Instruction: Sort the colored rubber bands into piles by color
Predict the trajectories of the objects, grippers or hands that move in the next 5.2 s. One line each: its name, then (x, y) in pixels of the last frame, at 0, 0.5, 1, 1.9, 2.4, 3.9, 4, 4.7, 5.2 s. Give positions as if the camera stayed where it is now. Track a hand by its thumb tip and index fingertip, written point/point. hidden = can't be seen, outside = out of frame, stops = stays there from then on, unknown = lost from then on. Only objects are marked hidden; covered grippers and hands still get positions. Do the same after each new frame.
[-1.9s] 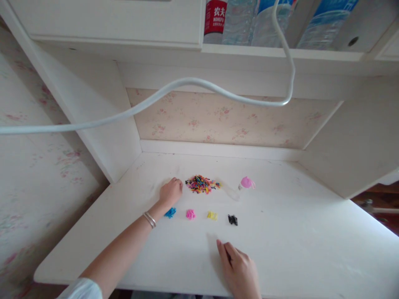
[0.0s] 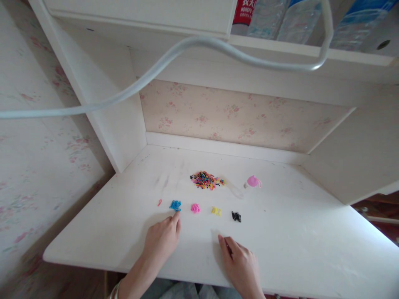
left hand: (177, 222)/(180, 213) (176, 221)/(178, 213) (175, 227)/(177, 229) (175, 230)/(176, 234) (175, 231)/(176, 235) (195, 196)/(196, 196) (195, 190)/(196, 188) (196, 181)/(196, 183) (193, 182)/(191, 185)
right hand: (221, 239)/(223, 251) (221, 239)/(222, 249) (222, 238)/(223, 251) (213, 184)/(213, 187) (220, 190)/(217, 191) (242, 224)/(237, 226) stops

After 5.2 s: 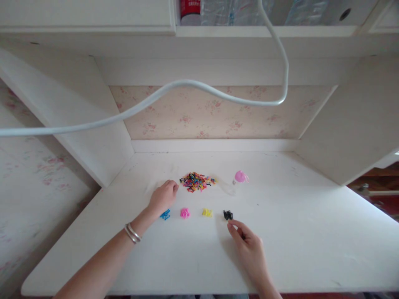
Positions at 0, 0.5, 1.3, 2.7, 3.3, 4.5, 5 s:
red rubber band: hidden hidden hidden hidden (184, 185) (144, 214) (143, 213)
left hand: (178, 187)/(178, 190) (202, 213)/(202, 217) (192, 195)/(187, 197) (179, 189)/(184, 189) (182, 188)/(184, 190) (145, 214)/(143, 217) (142, 214)/(140, 216)

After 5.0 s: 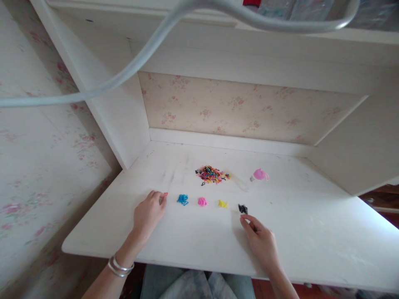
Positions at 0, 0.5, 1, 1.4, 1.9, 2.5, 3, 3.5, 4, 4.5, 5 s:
red rubber band: hidden hidden hidden hidden (198, 182) (163, 193) hidden hidden hidden hidden hidden
left hand: (165, 197)/(162, 199) (164, 198)/(162, 200) (163, 201)/(159, 203) (155, 215)/(152, 215) (156, 215)/(154, 215) (154, 215)/(155, 216) (156, 217)/(156, 218) (158, 217)/(157, 217) (171, 210)/(170, 211) (209, 180)/(208, 181) (207, 176)/(207, 178)
right hand: (243, 219)/(241, 219) (242, 218)/(240, 218) (216, 189)/(214, 188) (209, 181)/(211, 184) (199, 183)/(199, 185) (166, 199)/(164, 200) (202, 221)/(199, 224) (237, 227)/(232, 229) (236, 231)/(230, 231) stops

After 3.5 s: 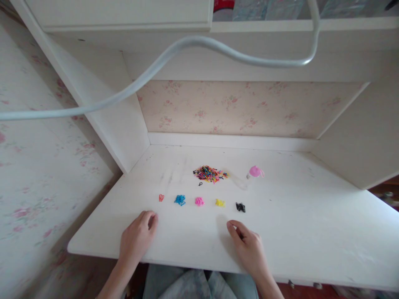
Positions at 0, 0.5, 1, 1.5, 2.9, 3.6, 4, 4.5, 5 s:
left hand: (154, 217)/(154, 218) (165, 210)/(165, 211) (205, 180)/(204, 181) (203, 176)/(203, 178) (156, 198)/(156, 197) (157, 199)/(160, 197) (157, 201)/(158, 197) (150, 208)/(151, 207) (151, 209)/(151, 208)
right hand: (231, 225)/(227, 227) (230, 229)/(225, 230) (231, 229)/(226, 230) (232, 228)/(227, 230) (223, 227)/(223, 231) (223, 215)/(224, 220) (222, 184)/(221, 183) (218, 178)/(219, 180) (222, 180)/(221, 179)

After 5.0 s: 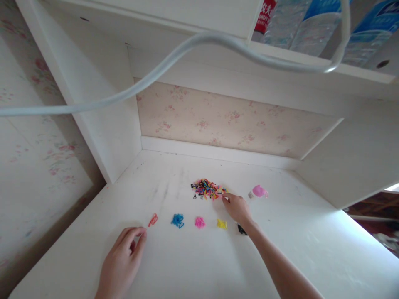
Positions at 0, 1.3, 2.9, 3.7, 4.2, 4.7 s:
red rubber band: (222, 195) (150, 223) hidden hidden hidden hidden
red rubber band: hidden hidden hidden (179, 192) (151, 220) hidden
left hand: (145, 235)/(144, 232) (142, 233)/(143, 233) (206, 190)/(205, 189) (181, 194)/(179, 194) (148, 221)/(150, 221) (129, 242)/(127, 236)
right hand: (224, 197)/(221, 195) (162, 221)/(159, 223) (247, 252)/(237, 253) unknown

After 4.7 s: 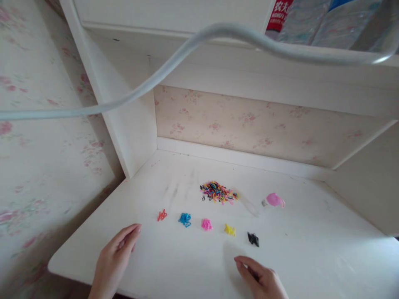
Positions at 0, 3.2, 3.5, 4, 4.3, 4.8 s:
orange-red rubber band: hidden hidden hidden (235, 196) (224, 196) (172, 216)
left hand: (140, 230)/(139, 226) (146, 237)/(146, 235) stops

